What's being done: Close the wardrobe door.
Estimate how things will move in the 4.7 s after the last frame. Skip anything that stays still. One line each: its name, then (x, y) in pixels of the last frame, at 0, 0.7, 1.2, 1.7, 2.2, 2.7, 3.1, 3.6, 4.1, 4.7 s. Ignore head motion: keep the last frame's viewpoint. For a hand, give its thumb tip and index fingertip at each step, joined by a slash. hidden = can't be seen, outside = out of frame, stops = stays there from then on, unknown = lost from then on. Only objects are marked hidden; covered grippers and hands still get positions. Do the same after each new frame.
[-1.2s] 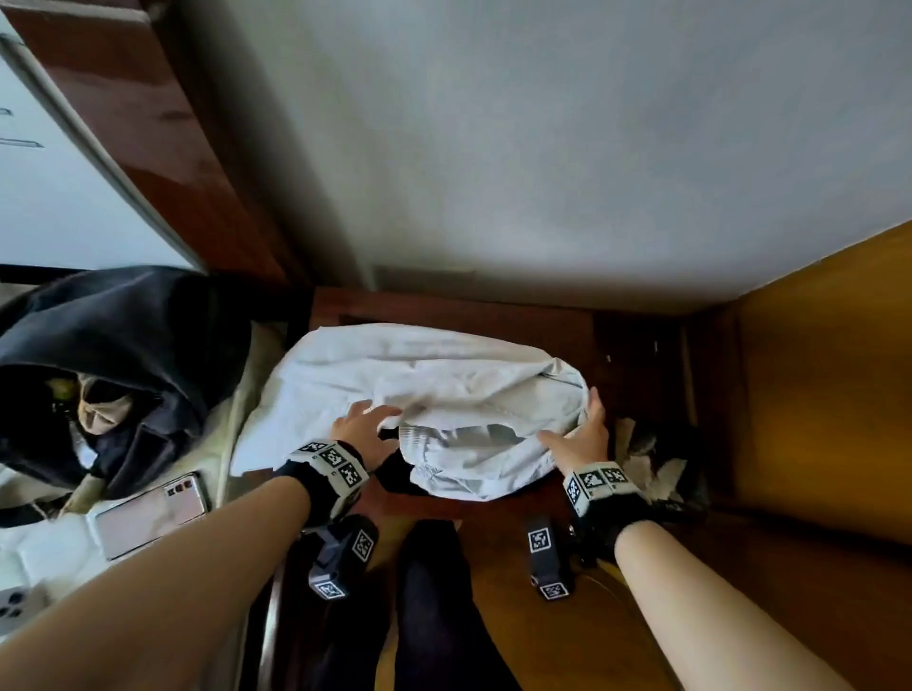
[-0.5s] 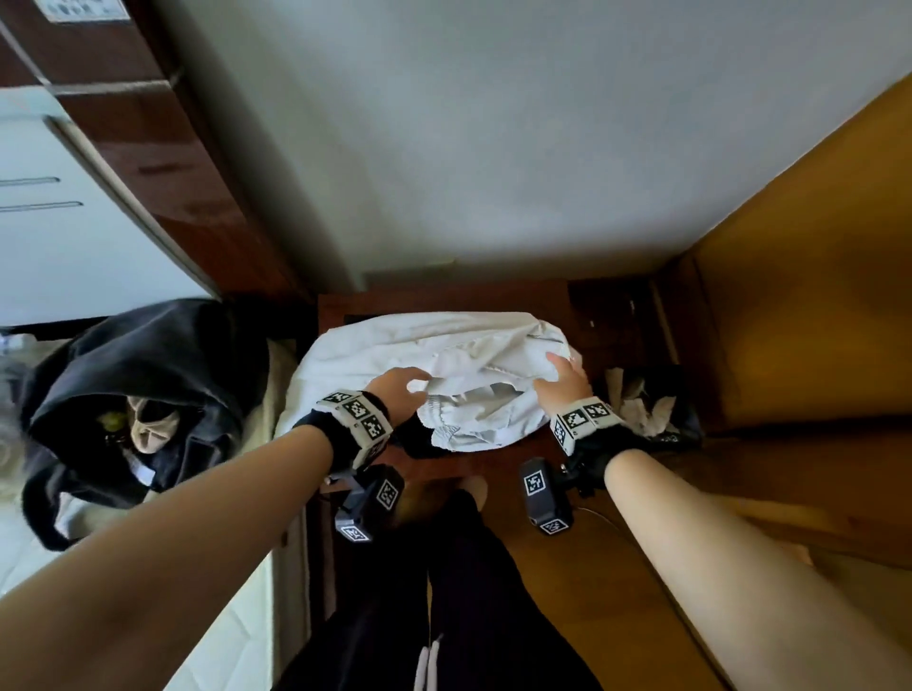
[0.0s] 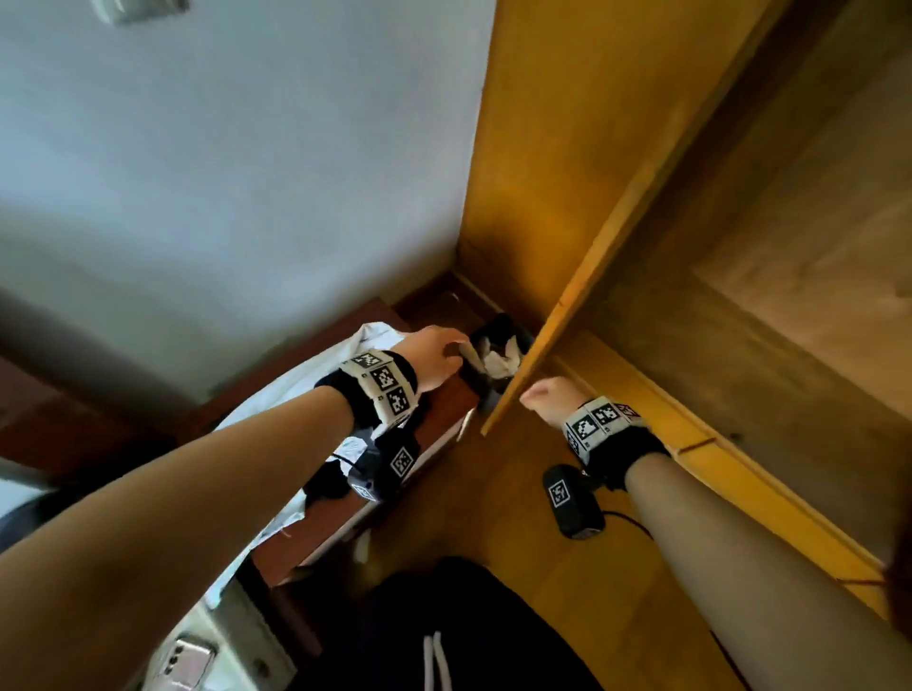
wooden wardrobe door: (627, 214) (748, 164) outside outside outside outside outside stops
left hand: (457, 353)/(467, 337) (646, 336)/(618, 302) (798, 425)/(800, 404) outside outside outside outside outside outside outside
right hand: (523, 396)/(522, 407) (702, 344)/(695, 346) (867, 361)/outside outside outside outside outside outside outside outside

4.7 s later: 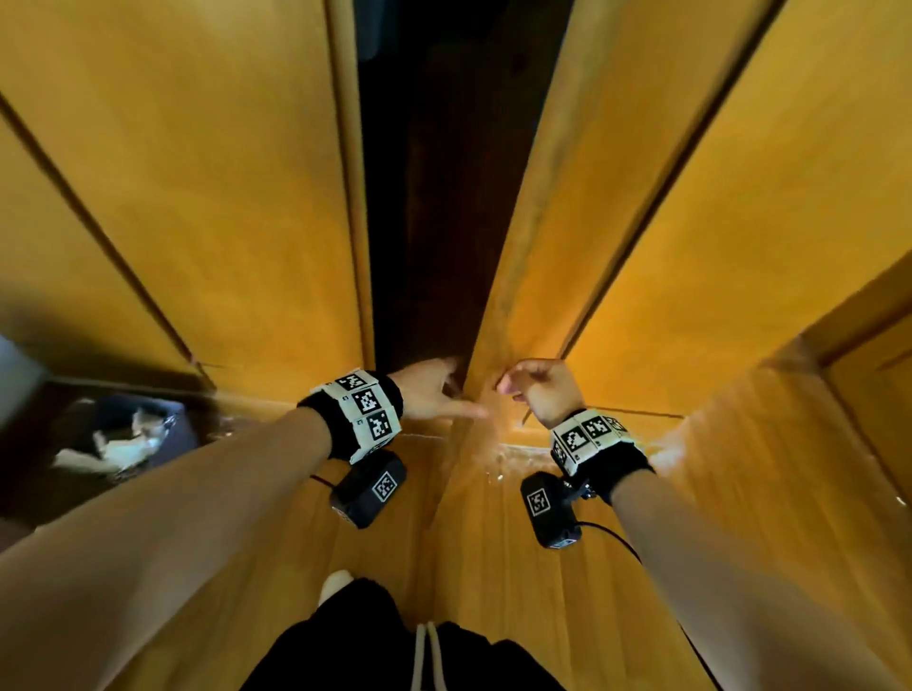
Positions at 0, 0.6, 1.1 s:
wooden wardrobe door: (598, 185) (535, 135) (541, 114)
left hand: (494, 421)/(476, 380) (373, 255)/(359, 254) (366, 202)/(357, 193)
right hand: (514, 384)/(501, 395) (419, 282)/(408, 273) (401, 215)/(410, 211)

